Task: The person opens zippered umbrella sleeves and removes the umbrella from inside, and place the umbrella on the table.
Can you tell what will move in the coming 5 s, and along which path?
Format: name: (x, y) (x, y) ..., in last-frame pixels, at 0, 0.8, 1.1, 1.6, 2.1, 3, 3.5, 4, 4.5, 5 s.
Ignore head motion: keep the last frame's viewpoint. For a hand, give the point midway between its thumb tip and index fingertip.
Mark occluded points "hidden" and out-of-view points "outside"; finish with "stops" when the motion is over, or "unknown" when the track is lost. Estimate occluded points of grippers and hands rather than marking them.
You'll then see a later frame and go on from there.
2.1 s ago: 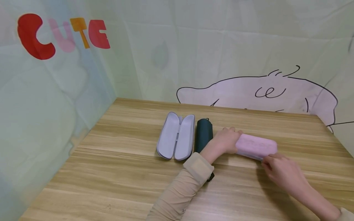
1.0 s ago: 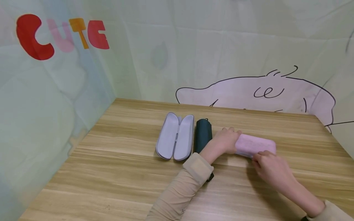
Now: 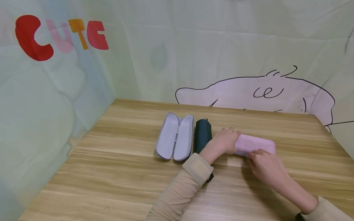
right hand: (243, 161) (249, 153) (255, 147) (259, 144) (259, 148) (256, 153) unknown

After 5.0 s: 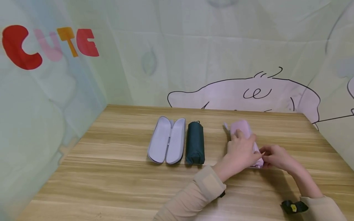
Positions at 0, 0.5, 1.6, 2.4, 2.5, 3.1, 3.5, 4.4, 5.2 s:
pink zippered umbrella case: (244, 144) (241, 143) (237, 145) stops
folded pink umbrella: (253, 147) (253, 147) (248, 145) (247, 145) (247, 144) (251, 137) (265, 136) (269, 143) (268, 146)
left hand: (248, 145) (239, 143) (222, 143) (215, 150) (215, 150) (216, 151) stops
right hand: (252, 156) (251, 150) (238, 145) (240, 146) (240, 144) (243, 133) (255, 132) (261, 141) (260, 142)

